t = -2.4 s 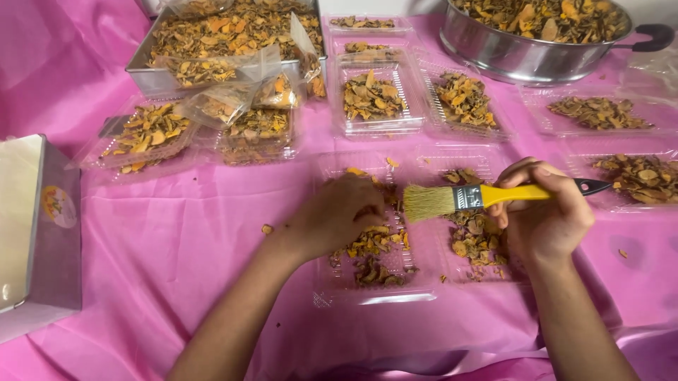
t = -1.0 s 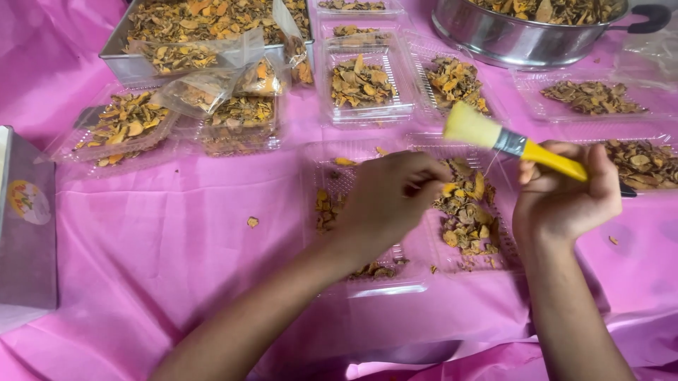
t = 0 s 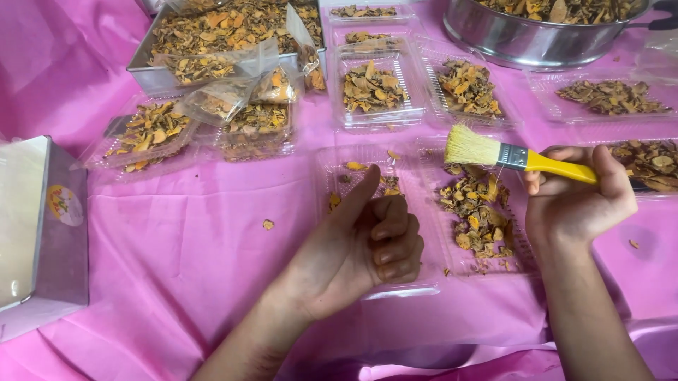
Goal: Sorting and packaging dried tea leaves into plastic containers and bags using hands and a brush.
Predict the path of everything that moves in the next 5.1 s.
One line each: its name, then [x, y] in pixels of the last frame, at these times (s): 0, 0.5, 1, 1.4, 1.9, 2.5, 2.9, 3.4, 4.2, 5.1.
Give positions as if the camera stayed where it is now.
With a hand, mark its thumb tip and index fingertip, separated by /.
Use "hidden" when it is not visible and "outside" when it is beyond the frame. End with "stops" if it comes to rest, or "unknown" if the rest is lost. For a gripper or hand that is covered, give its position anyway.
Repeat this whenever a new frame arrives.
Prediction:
yellow-handled paintbrush: [540, 163] [538, 166] [491, 190] [481, 187] [538, 144] [544, 145] [538, 149] [530, 152] [531, 158] [521, 162]
left hand: [375, 167]/[371, 237] [372, 245]/[385, 212] [378, 192]/[380, 186] [378, 188]/[384, 176] [413, 173]/[410, 168] [376, 171]/[378, 170] [376, 185]/[374, 200] [366, 258]/[396, 223] [371, 260]/[384, 210] [387, 251]/[406, 253]
right hand: [601, 155]/[561, 163] [595, 153]/[562, 166] [536, 160]/[501, 177] [523, 165]/[490, 174] [593, 145]/[555, 148] [597, 144]/[560, 143] [591, 144]/[552, 145] [582, 145]/[543, 148] [584, 147]/[545, 153] [573, 148]/[530, 157]

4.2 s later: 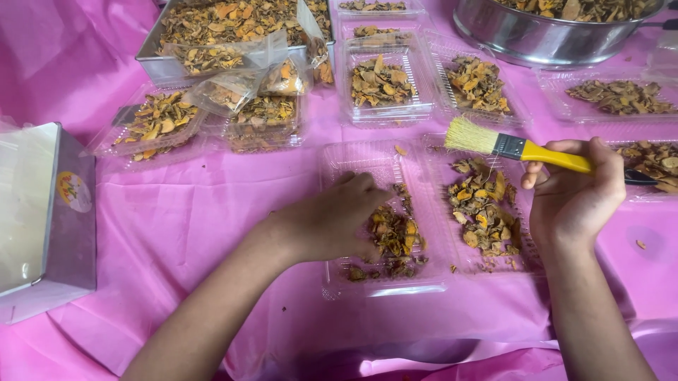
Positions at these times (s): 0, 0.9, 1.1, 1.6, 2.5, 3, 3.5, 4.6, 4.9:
yellow-handled paintbrush: [540, 153] [530, 157] [517, 165] [501, 181] [547, 145] [540, 150] [537, 152] [529, 158] [526, 161]
dried orange slice: hidden hidden [413, 233] [387, 178] hidden hidden hidden hidden hidden
left hand: [376, 252]/[390, 203] [393, 243]/[411, 246] [407, 235]/[412, 227] [397, 189]/[400, 181] [400, 240]/[402, 210] [409, 243]/[413, 238] [338, 257]/[373, 236] [425, 258]/[425, 252] [412, 246]/[413, 247]
right hand: [594, 144]/[555, 149] [584, 144]/[539, 153] [561, 146]/[523, 159] [545, 153]/[511, 169] [599, 141]/[560, 141] [594, 141]/[553, 145] [591, 143]/[548, 148] [582, 144]/[538, 151] [579, 146]/[536, 155]

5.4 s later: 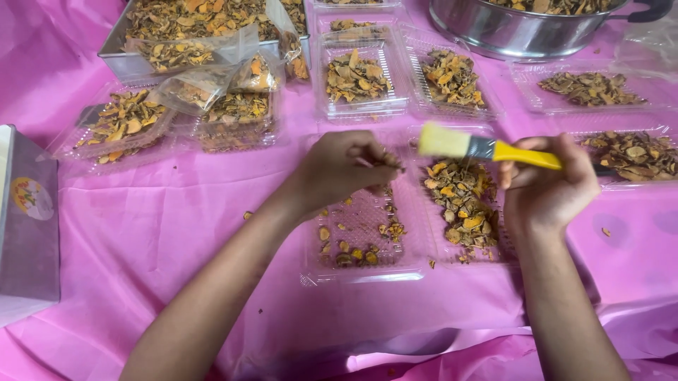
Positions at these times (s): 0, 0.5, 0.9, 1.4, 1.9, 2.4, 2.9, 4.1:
yellow-handled paintbrush: [510, 152] [517, 147] [510, 149] [508, 158] [506, 161] [473, 172] [540, 139] [466, 169]
left hand: [398, 175]/[391, 177] [442, 170]/[423, 184] [353, 171]/[367, 179] [329, 253]/[324, 224] [326, 255]/[339, 265] [379, 180]/[381, 175] [442, 178]/[445, 194] [376, 172]/[376, 161]
right hand: [561, 140]/[523, 148] [571, 138]/[543, 147] [570, 138]/[545, 149] [562, 140]/[531, 149] [558, 142]/[525, 150] [516, 147]/[485, 159] [587, 139]/[561, 140] [511, 146]/[482, 164]

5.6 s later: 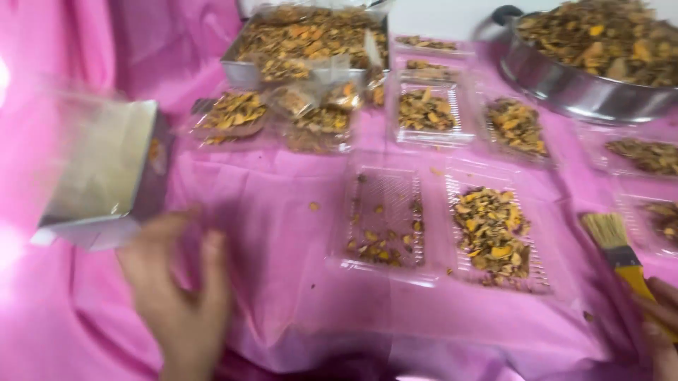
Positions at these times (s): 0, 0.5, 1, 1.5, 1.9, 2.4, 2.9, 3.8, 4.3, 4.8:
yellow-handled paintbrush: [631, 277] [610, 233] stops
small clear plastic bag: hidden hidden [95, 125] [286, 90] [463, 83] [458, 115] [458, 121] [440, 122] stops
left hand: [217, 235]/[198, 216] [93, 173]/[66, 159] [110, 137]/[102, 140] [196, 73]/[199, 70] [395, 59]/[403, 55] [453, 182]/[396, 73] [449, 189]/[384, 82] [418, 160]/[394, 91] [414, 157]/[387, 89] [412, 162]/[388, 93]

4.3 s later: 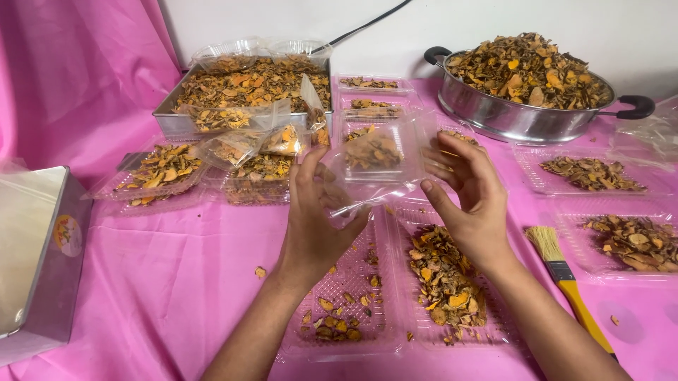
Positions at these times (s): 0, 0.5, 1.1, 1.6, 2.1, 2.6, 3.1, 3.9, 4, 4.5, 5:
small clear plastic bag: [376, 169] [376, 169] [379, 173] [381, 177] [384, 177] [387, 181] [388, 163] [385, 171] [385, 171] [383, 175] [374, 202]
left hand: [360, 207]/[319, 142] [359, 212]/[321, 146] [367, 214]/[332, 153] [364, 217]/[335, 156] [364, 220]/[341, 157] [363, 212]/[323, 149] [349, 189]/[329, 166] [338, 185]/[341, 188] [338, 185]/[341, 190] [341, 189]/[331, 198] [390, 240]/[343, 153]
right hand: [420, 184]/[440, 137] [423, 184]/[441, 139] [425, 181]/[440, 143] [433, 171]/[436, 161] [427, 178]/[432, 172] [427, 175]/[427, 178] [434, 174]/[431, 180] [436, 176]/[426, 179] [437, 176]/[427, 176] [446, 179]/[443, 185] [423, 226]/[434, 234]

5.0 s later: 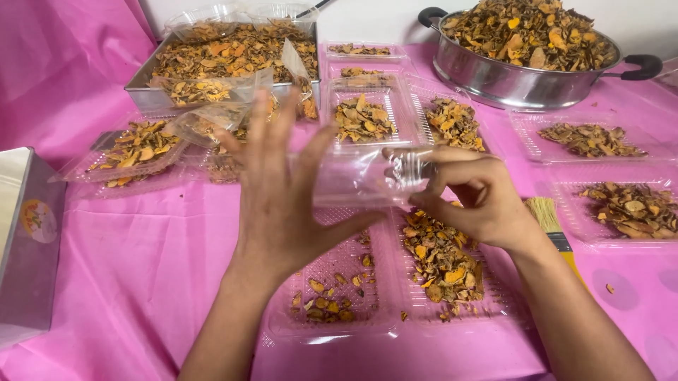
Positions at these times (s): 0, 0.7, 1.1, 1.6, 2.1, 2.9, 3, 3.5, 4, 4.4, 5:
small clear plastic bag: [366, 177] [353, 199] [353, 207] [349, 212] [347, 209] [355, 212] [355, 212] [359, 212] [344, 190] [369, 215] [367, 220]
pinch of dried orange-brown pieces: hidden hidden [427, 229] [425, 209] [402, 196] [390, 201] [390, 201] [371, 216] [353, 198] hidden hidden
pinch of dried orange-brown pieces: hidden hidden hidden hidden hidden hidden hidden hidden hidden [428, 245] [428, 223]
left hand: [384, 216]/[329, 122] [386, 239]/[376, 182] [386, 263]/[378, 194] [392, 261]/[372, 190] [399, 240]/[374, 180] [399, 234]/[366, 180] [399, 233]/[367, 179] [403, 234]/[372, 174] [367, 219]/[343, 142] [401, 251]/[384, 175] [398, 262]/[384, 190]
right hand: [419, 200]/[431, 209] [440, 220]/[415, 199] [432, 266]/[404, 219] [431, 220]/[413, 207] [407, 203]/[397, 185] [409, 198]/[395, 187] [408, 201]/[394, 191] [416, 203]/[405, 200] [439, 233]/[419, 204] [421, 282]/[407, 217] [426, 229]/[409, 217]

